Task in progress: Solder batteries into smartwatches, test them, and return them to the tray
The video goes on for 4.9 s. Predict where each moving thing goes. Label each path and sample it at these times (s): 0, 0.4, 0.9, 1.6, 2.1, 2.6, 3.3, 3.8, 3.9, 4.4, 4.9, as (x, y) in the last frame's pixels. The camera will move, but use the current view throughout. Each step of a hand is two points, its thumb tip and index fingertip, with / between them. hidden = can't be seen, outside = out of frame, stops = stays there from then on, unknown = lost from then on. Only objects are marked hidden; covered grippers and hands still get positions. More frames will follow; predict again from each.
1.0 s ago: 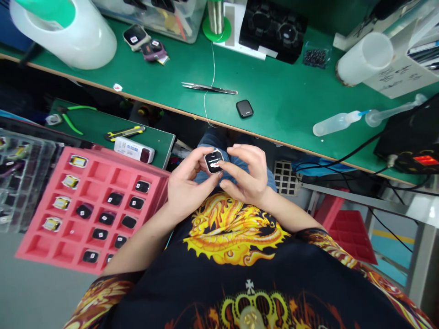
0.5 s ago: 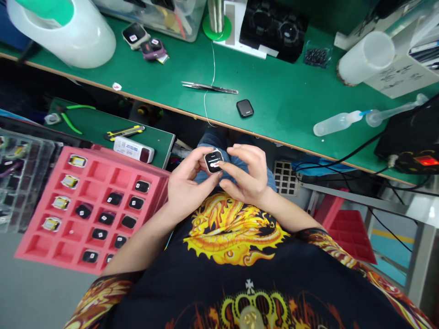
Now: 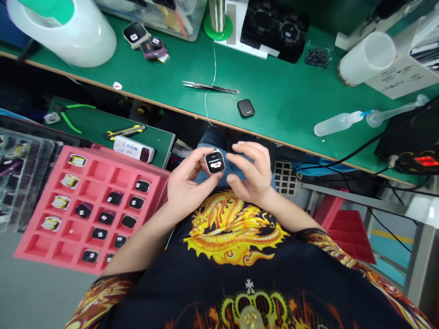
smartwatch with black screen and light case: (215, 162) (221, 176) (221, 163) stops
left hand: (222, 175)/(216, 151) (222, 188)/(226, 165) (219, 173)/(218, 159) (219, 170)/(224, 166) (220, 170)/(223, 168) (216, 169)/(221, 167) stops
right hand: (228, 177)/(225, 158) (223, 163)/(221, 170) (222, 157)/(220, 161) (224, 158)/(220, 160) (226, 158)/(221, 160) (224, 161)/(218, 162) stops

